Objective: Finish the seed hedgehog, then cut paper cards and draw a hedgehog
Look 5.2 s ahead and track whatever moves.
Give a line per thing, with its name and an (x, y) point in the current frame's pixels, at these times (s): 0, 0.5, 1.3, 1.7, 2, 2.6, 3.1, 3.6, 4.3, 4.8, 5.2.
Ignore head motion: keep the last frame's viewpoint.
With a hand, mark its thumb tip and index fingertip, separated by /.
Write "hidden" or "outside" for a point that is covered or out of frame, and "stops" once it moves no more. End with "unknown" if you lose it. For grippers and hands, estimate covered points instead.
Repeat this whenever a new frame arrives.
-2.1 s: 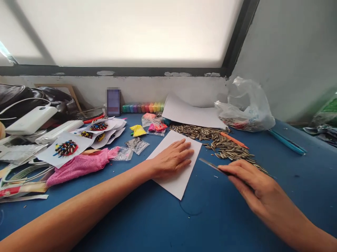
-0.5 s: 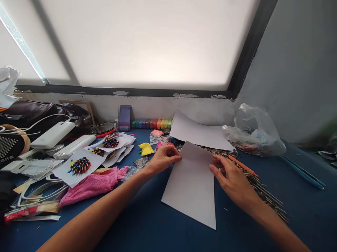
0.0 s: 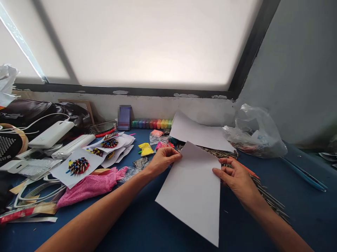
white paper sheet (folded card): (193, 190) (194, 185) (189, 191) (189, 194) (194, 188) (199, 190) (189, 181) (179, 165) (191, 173) (180, 207) (180, 204)
white paper sheet: hidden hidden hidden hidden (188, 192) (194, 193) (195, 196) (205, 180) (193, 136) stops
left hand: (185, 156)/(178, 159) (184, 155)/(180, 149) (179, 155)/(180, 149) (180, 154)/(179, 157) (183, 149)/(182, 152) (184, 152)/(182, 155) (176, 145)/(175, 151) (166, 137)/(164, 145) (173, 141)/(169, 149) (186, 159)/(179, 164) (184, 154)/(178, 160)
right hand: (211, 166)/(216, 162) (210, 168)/(211, 172) (204, 173)/(202, 172) (204, 171)/(202, 173) (208, 168)/(206, 172) (211, 166)/(210, 174) (208, 169)/(210, 182) (210, 164)/(216, 170) (210, 140)/(210, 139) (195, 158)/(194, 155) (206, 148)/(203, 155)

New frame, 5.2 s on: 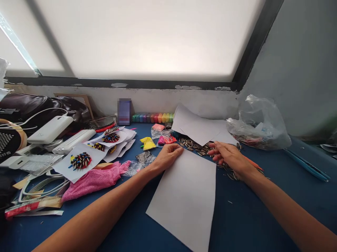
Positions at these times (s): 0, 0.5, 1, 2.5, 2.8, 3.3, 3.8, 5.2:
white paper sheet (folded card): (185, 197) (197, 151) (187, 213) (198, 177) (202, 179) (204, 182) (196, 183) (193, 186)
left hand: (189, 148)/(182, 154) (167, 117)/(181, 127) (186, 162)/(186, 158) (194, 166)/(192, 167) (196, 167)/(194, 170) (198, 168)/(195, 171) (193, 160)/(189, 163) (208, 190)/(200, 165)
right hand: (211, 141)/(207, 149) (222, 156)/(216, 153) (216, 216)/(196, 210) (208, 171)/(209, 171) (214, 167)/(215, 165) (218, 166)/(219, 176) (213, 171)/(218, 186) (211, 175)/(212, 182)

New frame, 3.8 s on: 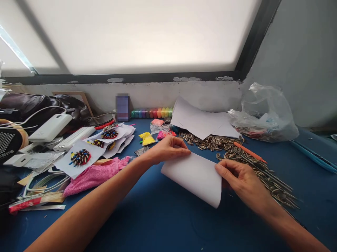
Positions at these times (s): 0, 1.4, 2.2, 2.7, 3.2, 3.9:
white paper sheet (folded card): (195, 177) (193, 180) (215, 163) (210, 166) (208, 154) (213, 145)
left hand: (192, 154)/(188, 157) (208, 184)/(200, 159) (193, 153)/(187, 139) (200, 149)/(198, 153) (196, 143)/(196, 146) (211, 163)/(204, 169)
right hand: (212, 165)/(217, 179) (211, 169)/(212, 176) (237, 155)/(236, 164) (237, 155)/(232, 160) (206, 168)/(204, 163) (217, 159)/(220, 166)

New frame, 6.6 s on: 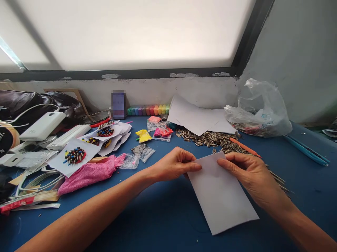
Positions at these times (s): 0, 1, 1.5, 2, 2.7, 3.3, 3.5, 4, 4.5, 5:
white paper sheet (folded card): (221, 193) (216, 182) (215, 181) (222, 179) (201, 214) (199, 218) (207, 202) (228, 165) (209, 168) (200, 203)
left hand: (204, 167)/(197, 175) (198, 146)/(193, 155) (207, 151)/(203, 165) (206, 148)/(205, 162) (207, 182)/(191, 187) (209, 189)/(188, 188) (207, 178)/(193, 186) (191, 150)/(185, 159) (200, 144)/(193, 154) (204, 165)/(193, 171)
right hand: (216, 159)/(216, 165) (221, 151)/(224, 162) (219, 152)/(221, 162) (228, 149)/(232, 161) (206, 171)/(205, 178) (199, 176)/(210, 190) (211, 162)/(218, 176) (243, 142)/(246, 152) (231, 147)/(233, 159) (200, 177)/(209, 190)

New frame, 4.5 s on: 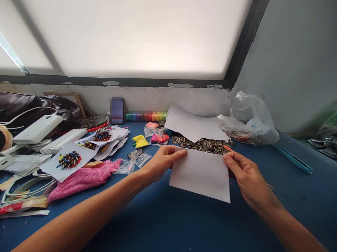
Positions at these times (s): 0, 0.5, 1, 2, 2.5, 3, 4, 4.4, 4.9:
white paper sheet (folded card): (201, 174) (192, 208) (166, 184) (180, 191) (177, 179) (177, 174) (182, 174) stops
black-handled craft knife: (268, 211) (268, 211) (268, 211) (268, 211) (268, 211) (268, 211) (219, 174) (221, 176) (220, 180)
left hand: (193, 150)/(187, 160) (197, 170)/(186, 176) (178, 153)/(166, 159) (181, 170)/(177, 170) (199, 185)/(193, 162) (193, 178)/(190, 158) (193, 181)/(192, 159) (193, 181)/(195, 161) (193, 181)/(190, 158)
right hand: (222, 153)/(225, 165) (193, 182)/(201, 195) (197, 184)/(206, 197) (209, 161)/(212, 171) (248, 164)/(248, 168) (250, 167)/(246, 170) (225, 179)/(222, 180) (227, 180)/(224, 182) (227, 184)/(226, 187)

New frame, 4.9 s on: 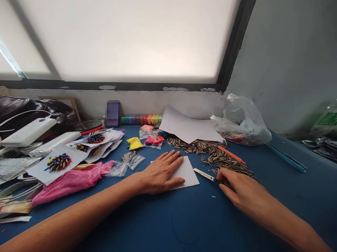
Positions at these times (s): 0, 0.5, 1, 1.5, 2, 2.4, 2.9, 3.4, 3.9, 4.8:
black-handled craft knife: (214, 179) (214, 180) (214, 182) (214, 187) (216, 179) (211, 171) (211, 173) (214, 176) (213, 174) (213, 172)
left hand: (187, 182)/(184, 159) (185, 186)/(186, 159) (185, 184)/(189, 162) (186, 182)/(193, 166) (187, 189)/(188, 161) (186, 189)/(185, 159) (187, 185)/(186, 160) (187, 187)/(185, 156) (186, 188)/(185, 155) (185, 188)/(184, 162)
right hand: (222, 184)/(221, 187) (222, 185)/(220, 187) (221, 187)/(220, 189) (222, 189)/(219, 190) (224, 181)/(223, 185) (218, 174)/(216, 177) (216, 176)/(213, 177) (216, 178)/(213, 179) (219, 177)/(215, 177) (219, 175)/(215, 176)

